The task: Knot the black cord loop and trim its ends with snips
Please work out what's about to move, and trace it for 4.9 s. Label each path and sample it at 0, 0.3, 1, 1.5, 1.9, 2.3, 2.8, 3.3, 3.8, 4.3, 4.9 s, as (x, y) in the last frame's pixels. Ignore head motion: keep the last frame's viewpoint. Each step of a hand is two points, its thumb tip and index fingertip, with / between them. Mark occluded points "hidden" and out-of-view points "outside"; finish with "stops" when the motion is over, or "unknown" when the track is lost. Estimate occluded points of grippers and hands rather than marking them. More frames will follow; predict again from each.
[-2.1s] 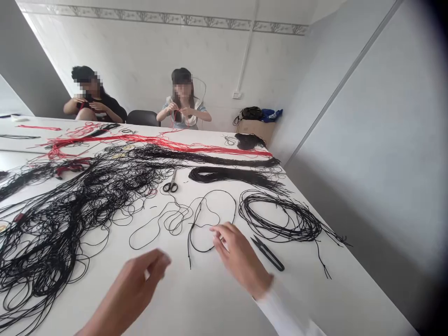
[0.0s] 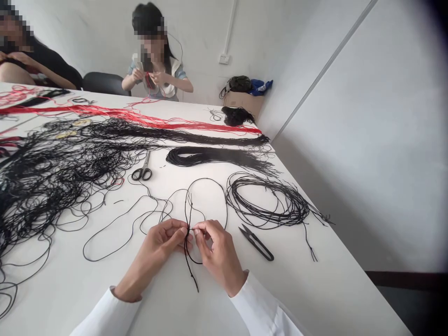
left hand: (190, 225)/(190, 233) (189, 223)/(188, 234) (199, 236)/(196, 244) (199, 234)/(197, 241) (191, 226)/(194, 230) (192, 226)/(192, 236) (197, 233)/(196, 239) stops

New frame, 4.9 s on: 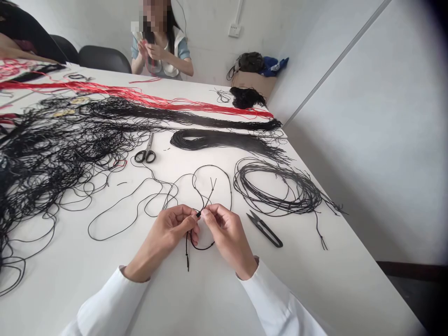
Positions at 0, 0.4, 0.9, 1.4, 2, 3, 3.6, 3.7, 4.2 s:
black cord loop: (208, 208) (208, 208) (207, 207) (208, 209) (209, 210) (205, 207) (205, 208) (207, 207) (199, 200)
left hand: (202, 214)/(199, 223) (201, 214)/(199, 224) (197, 208)/(196, 216) (195, 204)/(197, 213) (205, 220)/(202, 227) (195, 204)/(194, 215) (192, 201)/(194, 215) (196, 204)/(198, 217) (180, 196)/(180, 206)
right hand: (204, 210)/(201, 220) (203, 209)/(201, 221) (202, 213)/(200, 220) (202, 213)/(200, 221) (204, 211)/(202, 220) (201, 214)/(198, 215) (203, 213)/(200, 219) (203, 213)/(200, 219) (229, 193)/(224, 192)

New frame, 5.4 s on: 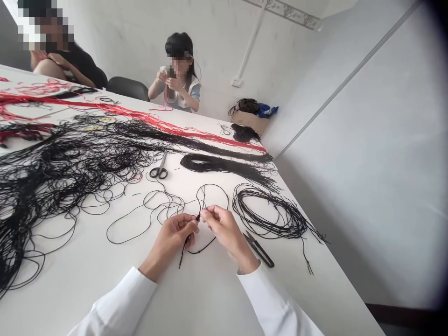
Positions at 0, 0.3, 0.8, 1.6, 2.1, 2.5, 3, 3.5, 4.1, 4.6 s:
black thread snips: (260, 250) (260, 250) (260, 250) (260, 250) (260, 250) (260, 249) (246, 229) (218, 209) (215, 212) (217, 214)
left hand: (199, 220)/(198, 227) (198, 218)/(197, 227) (197, 222)/(196, 229) (200, 224)/(198, 230) (191, 208)/(189, 214) (189, 207)/(188, 210) (195, 212)/(193, 210) (204, 217)/(203, 218) (199, 214)/(200, 223) (200, 214)/(199, 220)
right hand: (202, 210)/(201, 216) (206, 214)/(200, 205) (205, 222)/(204, 226) (205, 221)/(204, 227) (231, 214)/(223, 206) (260, 253)/(260, 246) (246, 233)/(240, 231) (203, 208)/(203, 215) (203, 212)/(201, 221) (210, 211)/(206, 221)

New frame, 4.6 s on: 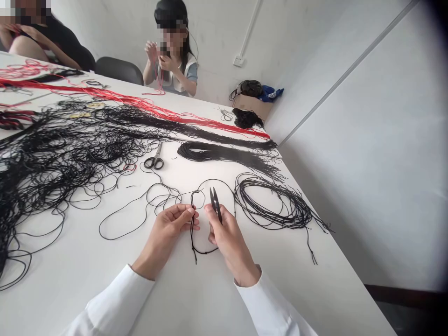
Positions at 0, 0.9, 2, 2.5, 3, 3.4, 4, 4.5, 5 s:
black thread snips: (217, 207) (203, 218) (200, 216) (199, 216) (208, 213) (217, 210) (224, 212) (221, 210) (209, 219)
right hand: (209, 204)/(205, 214) (207, 210)/(197, 228) (203, 212)/(200, 232) (202, 214)/(201, 235) unknown

